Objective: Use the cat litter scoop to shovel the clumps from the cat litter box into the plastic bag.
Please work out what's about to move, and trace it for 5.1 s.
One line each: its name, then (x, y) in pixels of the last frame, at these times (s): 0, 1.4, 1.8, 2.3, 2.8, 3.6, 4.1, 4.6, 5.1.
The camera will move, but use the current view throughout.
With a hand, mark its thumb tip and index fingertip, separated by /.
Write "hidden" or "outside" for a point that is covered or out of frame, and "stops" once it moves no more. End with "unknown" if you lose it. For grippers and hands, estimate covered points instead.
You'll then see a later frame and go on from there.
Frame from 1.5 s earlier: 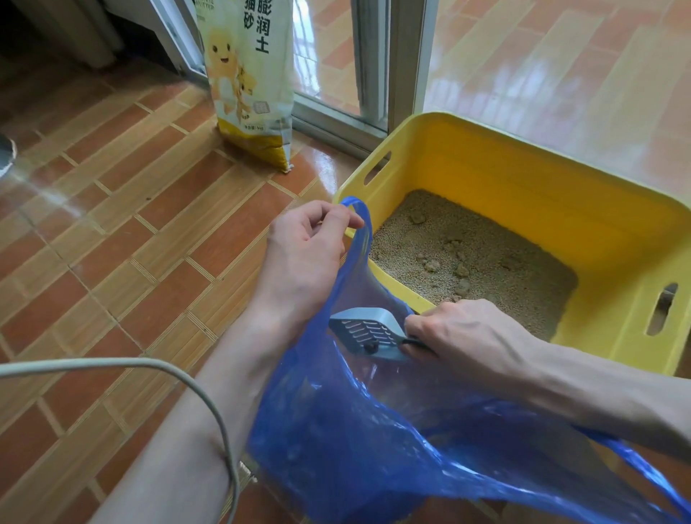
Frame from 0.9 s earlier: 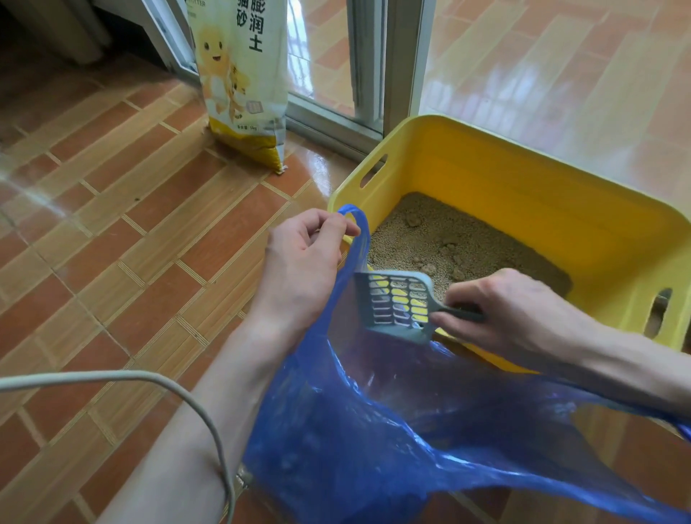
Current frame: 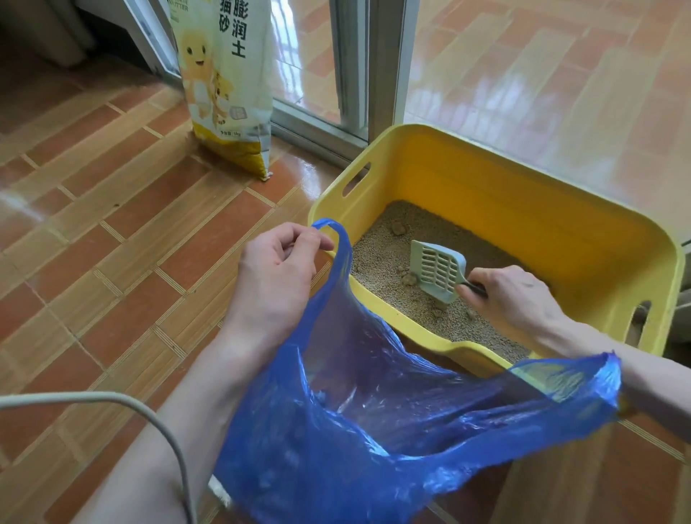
light blue slotted litter scoop: (441, 271) (417, 259) (417, 259) (381, 308) (342, 351) (466, 262) (470, 272) (430, 267) (421, 258)
blue plastic bag: (362, 411) (355, 413) (354, 414) (352, 436) (340, 441) (360, 416) (360, 410) (356, 414) (353, 413)
left hand: (311, 233)/(330, 249) (305, 230)/(326, 248) (303, 230)/(324, 249) (296, 226)/(318, 241) (303, 229)/(326, 244) (305, 229)/(328, 243) stops
right hand: (459, 284)/(476, 295) (437, 274)/(435, 299) (438, 276)/(438, 304) (421, 320)/(439, 347) (371, 362)/(397, 359) (487, 276)/(521, 297) (488, 282)/(501, 289) (445, 276)/(452, 298) (441, 270)/(441, 295)

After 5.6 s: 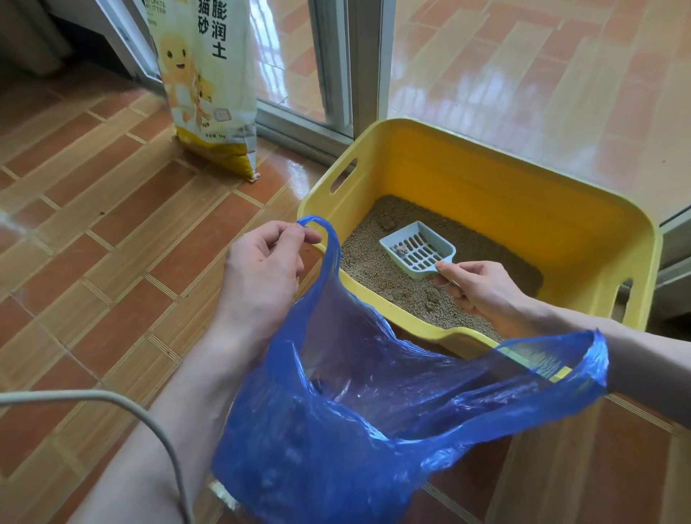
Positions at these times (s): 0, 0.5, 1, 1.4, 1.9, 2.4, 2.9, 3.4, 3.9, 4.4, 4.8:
light blue slotted litter scoop: (419, 251) (413, 247) (372, 307) (356, 329) (361, 319) (450, 254) (460, 277) (447, 291) (419, 286) (416, 264) (414, 261)
blue plastic bag: (351, 405) (352, 407) (354, 421) (345, 428) (347, 425) (353, 417) (354, 408) stops
right hand: (437, 263)/(433, 285) (441, 262)/(443, 291) (408, 310)/(437, 329) (391, 335)/(422, 327) (400, 328)/(429, 319) (475, 265)/(503, 279) (483, 282)/(503, 290) (467, 295)/(494, 312) (432, 293)/(447, 314) (439, 274)/(442, 299) (438, 273)/(443, 298)

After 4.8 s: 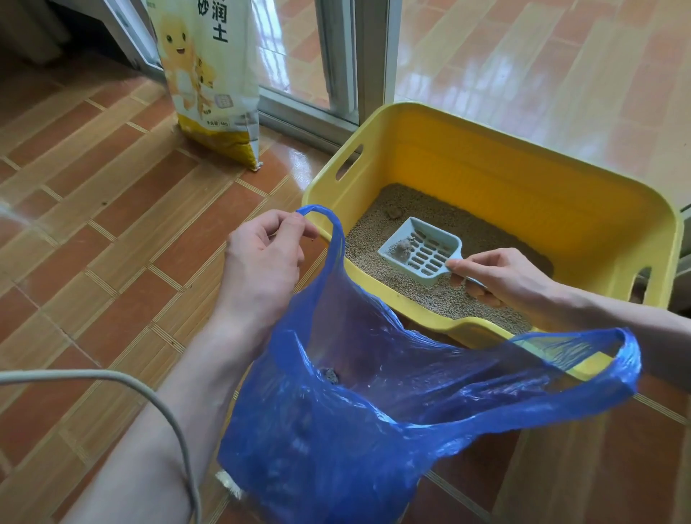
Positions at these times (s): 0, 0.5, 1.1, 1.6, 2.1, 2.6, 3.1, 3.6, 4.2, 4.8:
light blue slotted litter scoop: (422, 250) (425, 247) (399, 291) (353, 341) (356, 342) (422, 284) (505, 256) (487, 285) (458, 287) (428, 278)
blue plastic bag: (357, 398) (358, 399) (358, 410) (351, 426) (344, 419) (357, 401) (365, 393) (379, 385) (393, 372) (391, 376)
left hand: (296, 219)/(316, 237) (300, 217)/(320, 236) (303, 215)/(321, 233) (309, 215)/(326, 234) (307, 219)/(325, 238) (311, 222)/(329, 241) (321, 227)/(340, 246) (331, 227)/(352, 247) (342, 226)/(361, 245) (334, 226)/(355, 244)
right hand: (447, 261)/(452, 288) (450, 262)/(452, 289) (440, 295)/(463, 324) (378, 338)/(408, 328) (394, 336)/(416, 335) (450, 285)/(488, 293) (522, 253)/(548, 259) (506, 276)/(532, 281) (479, 278)/(492, 276) (442, 279)/(469, 294)

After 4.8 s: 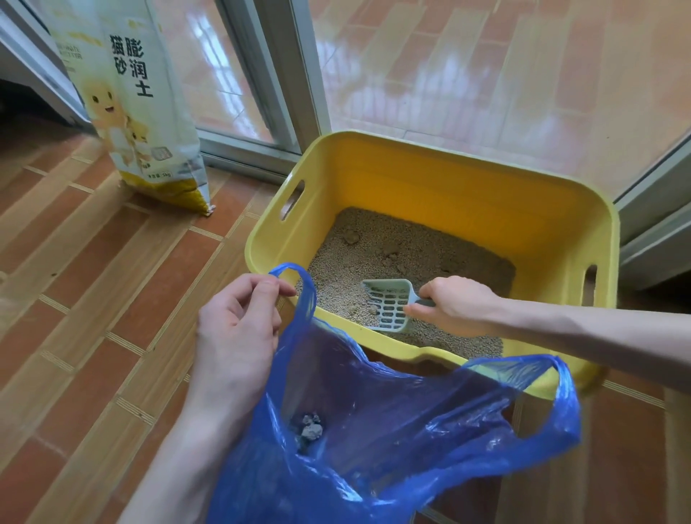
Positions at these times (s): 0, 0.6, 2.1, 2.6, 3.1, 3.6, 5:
light blue slotted litter scoop: (390, 304) (361, 282) (334, 395) (330, 380) (368, 318) (424, 223) (401, 281)
blue plastic bag: (348, 434) (335, 448) (322, 489) (316, 495) (327, 475) (324, 464) (325, 462)
left hand: (270, 281)/(293, 298) (252, 287)/(277, 304) (231, 286)/(255, 295) (237, 285)/(263, 300) (242, 283)/(266, 297) (247, 288)/(270, 304) (254, 282)/(279, 297)
right hand: (404, 302)/(431, 314) (383, 289)/(410, 310) (359, 389)/(392, 364) (367, 363)/(384, 366) (398, 320)/(440, 319) (447, 224)/(475, 230) (417, 283)/(437, 297)

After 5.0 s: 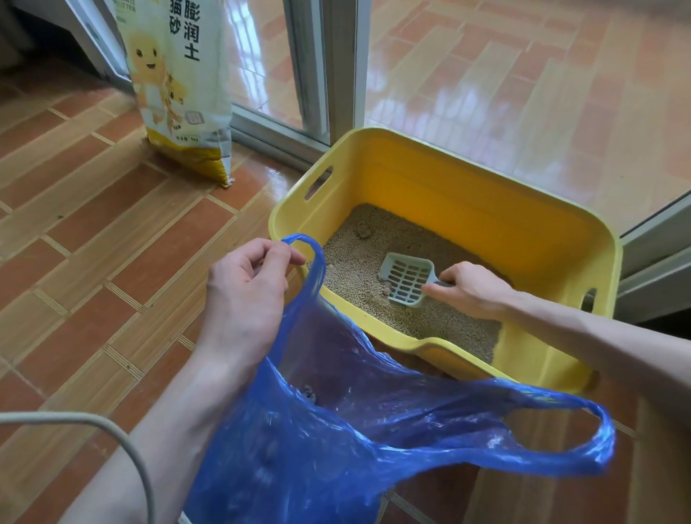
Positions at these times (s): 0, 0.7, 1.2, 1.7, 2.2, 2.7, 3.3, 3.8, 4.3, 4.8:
light blue slotted litter scoop: (408, 279) (402, 272) (404, 272) (402, 264) (380, 300) (335, 355) (329, 364) (418, 277) (443, 313) (412, 298)
blue plastic bag: (326, 423) (322, 422) (324, 421) (324, 418) (322, 426) (305, 447) (297, 448) (320, 431) stops
right hand: (424, 283)/(440, 300) (420, 281)/(430, 306) (422, 279)/(432, 304) (423, 272)/(432, 299) (417, 305)/(444, 332) (361, 352)/(394, 340) (367, 366)/(386, 360) (446, 283)/(474, 293) (458, 305)/(487, 313) (428, 296)/(458, 312)

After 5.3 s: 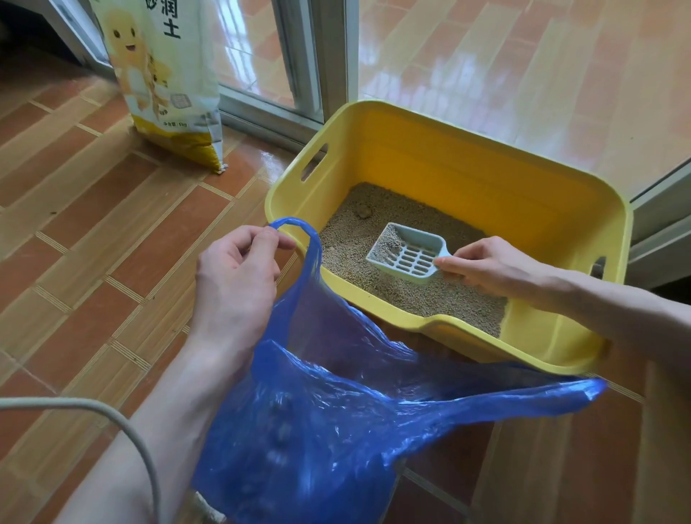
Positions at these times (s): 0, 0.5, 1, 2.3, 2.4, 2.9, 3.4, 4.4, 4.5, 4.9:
light blue slotted litter scoop: (409, 253) (411, 253) (390, 256) (499, 225) (500, 221) (492, 237) (461, 248) (414, 239) (413, 240) (393, 254)
right hand: (434, 258)/(444, 283) (433, 256)/(444, 284) (426, 262)/(446, 291) (519, 226)/(552, 235) (522, 220)/(557, 232) (511, 235)/(541, 248) (473, 251)/(487, 269) (434, 244)/(443, 268) (434, 247)/(445, 271) (425, 259)/(453, 286)

